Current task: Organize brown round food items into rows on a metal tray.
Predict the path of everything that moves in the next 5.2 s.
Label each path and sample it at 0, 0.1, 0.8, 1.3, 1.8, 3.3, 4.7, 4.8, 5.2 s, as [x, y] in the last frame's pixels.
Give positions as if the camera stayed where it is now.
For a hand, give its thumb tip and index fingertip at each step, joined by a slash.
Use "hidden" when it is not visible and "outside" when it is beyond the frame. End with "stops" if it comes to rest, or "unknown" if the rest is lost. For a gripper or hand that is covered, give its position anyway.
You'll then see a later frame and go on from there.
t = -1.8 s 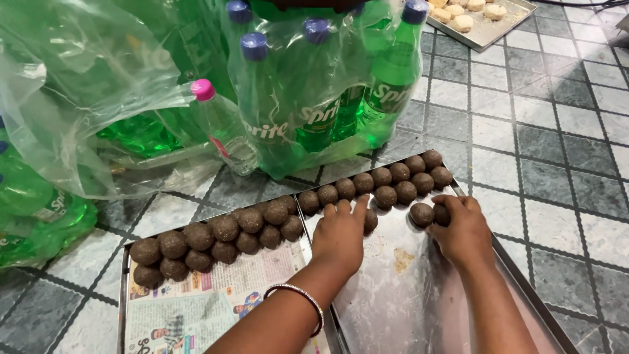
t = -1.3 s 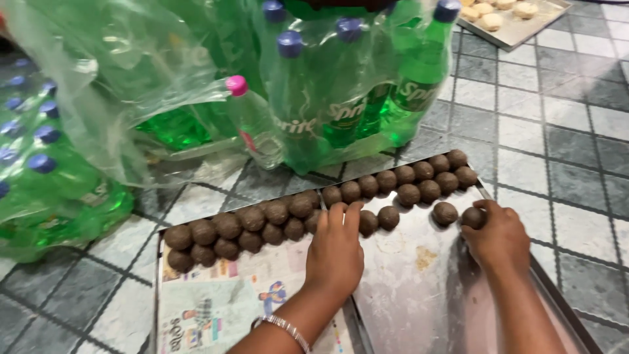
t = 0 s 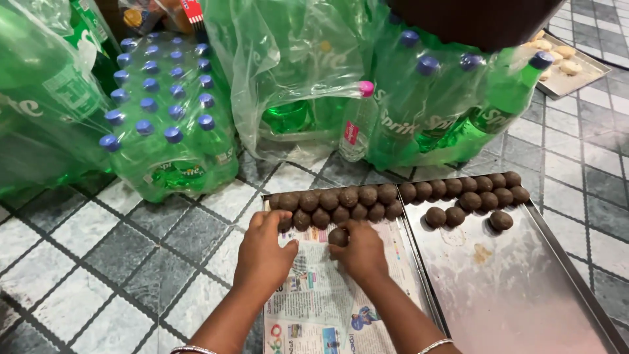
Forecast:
brown round ball: [338, 237] [330, 237] [279, 231] [281, 233] [288, 232] [298, 231] stops
brown round ball: [454, 216] [454, 216] [454, 216] [454, 216] [454, 216] [454, 216] [404, 227] [381, 232] [319, 238]
left hand: [294, 243]/[285, 215] [296, 243]/[288, 215] [288, 237]/[273, 227] [291, 241]/[274, 220] [296, 239]/[281, 219] [377, 233]/[372, 222] [361, 262]/[361, 248] [343, 263]/[341, 250] [303, 253]/[279, 228]
right hand: [332, 250]/[343, 228] [324, 250]/[334, 225] [308, 253]/[314, 222] [340, 253]/[349, 227] [342, 257]/[349, 232] [443, 225]/[459, 194] [402, 240]/[407, 218] [379, 244]/[383, 222] [318, 250]/[324, 227]

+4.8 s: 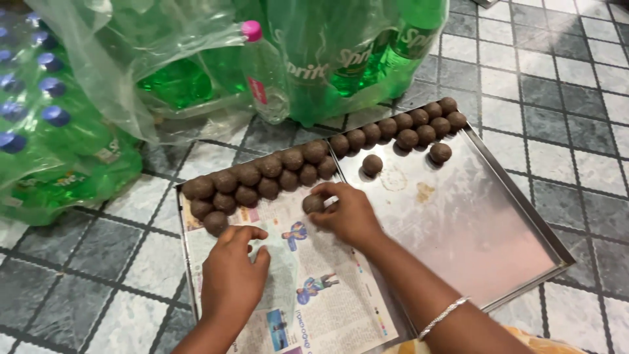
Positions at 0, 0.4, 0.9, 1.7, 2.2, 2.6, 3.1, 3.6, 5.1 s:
brown round ball: [440, 152] [440, 152] [440, 152] [440, 152] [440, 152] [440, 152] [447, 161] [446, 171] [428, 172]
brown round ball: [313, 205] [246, 226] [240, 218] stops
brown round ball: [372, 165] [372, 165] [372, 165] [372, 165] [372, 165] [372, 165] [383, 169] [351, 187] [262, 214]
left hand: [267, 249]/[264, 235] [231, 245]/[199, 225] [238, 243]/[209, 226] [245, 243]/[215, 223] [271, 238]/[255, 215] [376, 208]/[374, 182] [383, 188]/[388, 170] [357, 199]/[351, 180] [264, 219]/[250, 206]
right hand: [312, 218]/[314, 193] [246, 240]/[248, 213] [239, 231]/[251, 201] [391, 189]/[403, 157] [387, 189]/[393, 165] [422, 206]/[419, 178] [442, 179]/[446, 152] [438, 182]/[446, 164] [423, 179]/[436, 164]

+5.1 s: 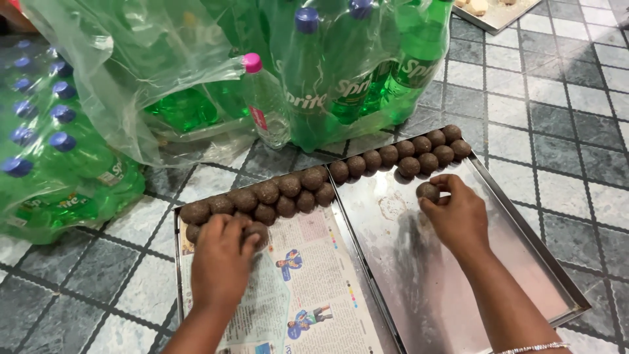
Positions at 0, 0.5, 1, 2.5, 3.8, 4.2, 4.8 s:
brown round ball: [428, 193] [310, 217] [272, 225] hidden [274, 229] stops
left hand: [257, 239]/[244, 225] [226, 237]/[218, 243] [217, 245]/[225, 229] [186, 238]/[161, 216] [183, 236]/[149, 215] [180, 231]/[152, 223] [208, 237]/[195, 224]
right hand: [423, 200]/[437, 184] [305, 230]/[312, 207] [271, 240]/[276, 212] [255, 246]/[260, 218] [271, 240]/[288, 224] [282, 238]/[304, 218] [304, 196]/[318, 171]

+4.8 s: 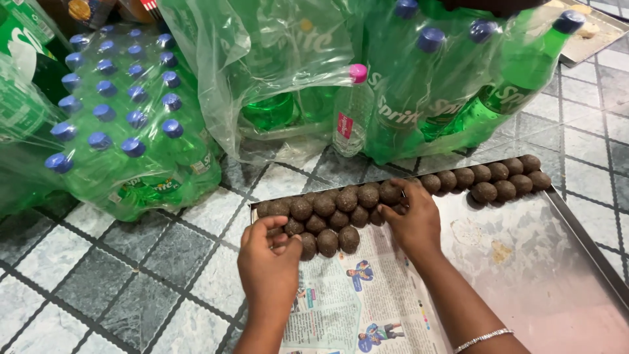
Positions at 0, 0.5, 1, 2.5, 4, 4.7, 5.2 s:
brown round ball: [390, 193] [394, 207] [374, 239] [368, 228] stops
brown round ball: [484, 192] [484, 192] [484, 192] [484, 192] [473, 200] [433, 204] [393, 193]
left hand: [294, 237]/[282, 223] [358, 226]/[363, 191] [357, 228]/[363, 197] [363, 278]/[363, 258] [468, 233]/[461, 231] [405, 232]/[404, 224] [374, 224]/[366, 186]
right hand: [379, 208]/[394, 185] [386, 217]/[400, 195] [369, 250]/[374, 225] [409, 259]/[411, 237] [475, 215]/[480, 182] [427, 220]/[440, 194] [389, 209]/[396, 181]

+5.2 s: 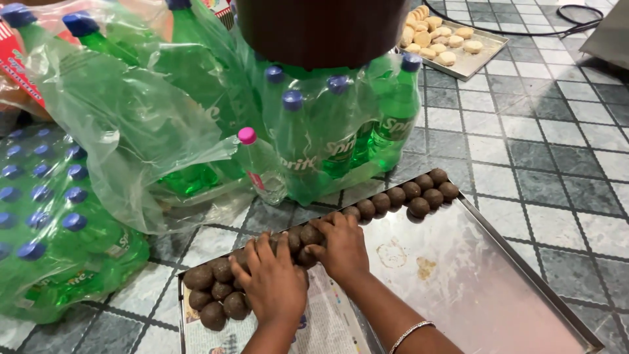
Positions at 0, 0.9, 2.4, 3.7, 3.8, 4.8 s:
brown round ball: [331, 222] [331, 222] [331, 222] hidden hidden [316, 263]
left hand: [295, 269]/[282, 233] [295, 263]/[291, 225] [356, 234]/[360, 208] [345, 250]/[340, 230] [336, 263]/[334, 244] [313, 282]/[304, 255]
right hand: [310, 251]/[312, 222] [305, 249]/[307, 221] [388, 236]/[393, 210] [386, 238]/[387, 220] [383, 240]/[384, 221] [378, 254]/[376, 235]

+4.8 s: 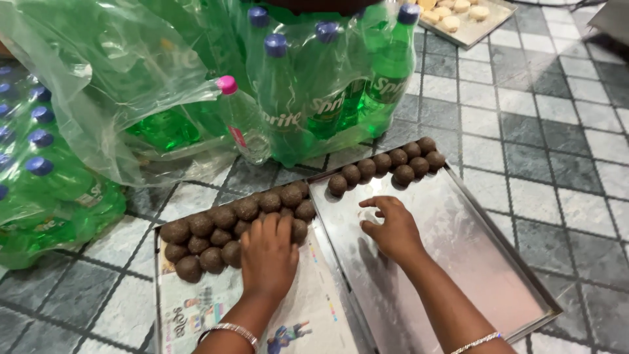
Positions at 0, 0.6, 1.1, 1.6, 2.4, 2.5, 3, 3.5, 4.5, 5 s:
brown round ball: [404, 174] [404, 174] [402, 175] [332, 223] [184, 291] [175, 293] [165, 277] [167, 273] [182, 272] [184, 267]
left hand: [293, 250]/[285, 222] [280, 276]/[277, 250] [264, 277]/[260, 257] [195, 294]/[166, 274] [199, 305]/[195, 274] [195, 303]/[187, 275] [182, 287]/[168, 264] [177, 286]/[169, 257] [208, 284]/[168, 256] [220, 276]/[178, 249]
right hand: [361, 226]/[361, 208] [402, 200]/[408, 182] [399, 188]/[404, 164] [333, 235]/[341, 212] [196, 303]/[203, 276] [195, 301]/[195, 277] [240, 315]/[239, 298] [270, 309]/[271, 290] [405, 213]/[406, 198] [343, 196]/[349, 168]

